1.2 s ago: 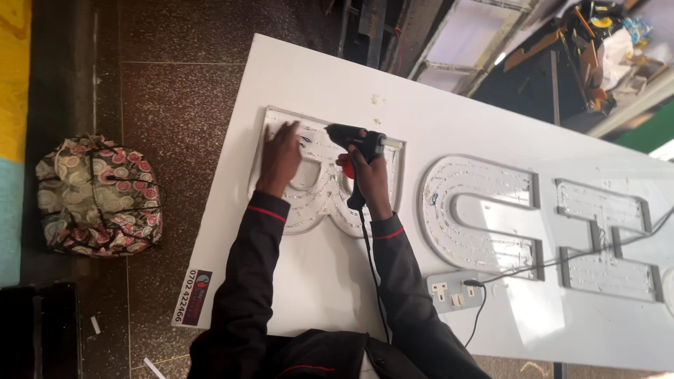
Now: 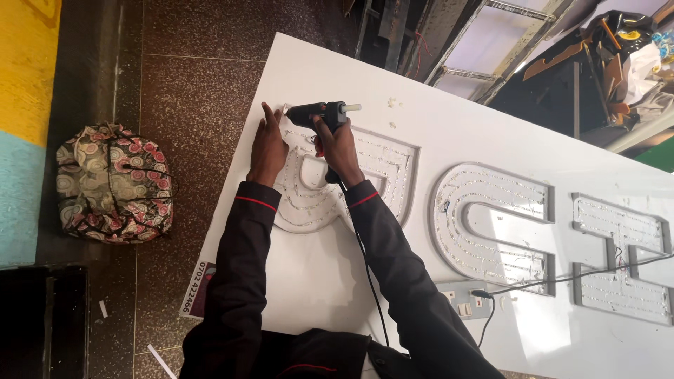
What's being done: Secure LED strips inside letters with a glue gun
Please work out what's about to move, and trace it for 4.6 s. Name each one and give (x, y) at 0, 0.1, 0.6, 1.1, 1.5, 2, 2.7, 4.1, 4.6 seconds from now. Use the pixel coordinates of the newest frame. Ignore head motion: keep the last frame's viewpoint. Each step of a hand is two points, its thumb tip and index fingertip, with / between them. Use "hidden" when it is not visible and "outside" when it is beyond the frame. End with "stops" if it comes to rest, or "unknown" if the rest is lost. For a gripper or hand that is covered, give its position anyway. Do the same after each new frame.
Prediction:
black hot glue gun: (319, 116) (318, 117) (327, 119) (340, 128) (337, 134) (326, 138) (318, 152) (308, 182) (312, 186)
left hand: (276, 140)/(265, 103) (277, 141)/(265, 104) (275, 153)/(267, 125) (288, 162)/(273, 135) (280, 162)/(271, 134) (284, 162)/(274, 135) (272, 170)/(262, 146) (275, 199)/(246, 158) (274, 197)/(245, 157)
right hand: (317, 116)/(328, 121) (317, 120)/(328, 124) (321, 116)/(326, 121) (335, 128)/(348, 135) (332, 133)/(344, 141) (320, 139)/(336, 147) (313, 152)/(318, 155) (306, 179)/(306, 197) (309, 187)/(314, 197)

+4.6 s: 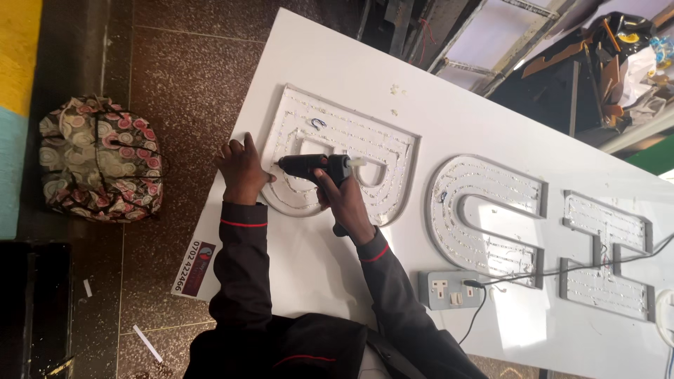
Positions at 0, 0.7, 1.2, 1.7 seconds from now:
black hot glue gun: (318, 167) (322, 165) (341, 202) (355, 209)
left hand: (275, 179)/(247, 136) (274, 181)/(246, 136) (271, 191)/(249, 152) (290, 207)/(261, 158)
right hand: (315, 168)/(319, 179) (320, 169)/(322, 174) (333, 211)/(333, 214) (345, 216)/(340, 222)

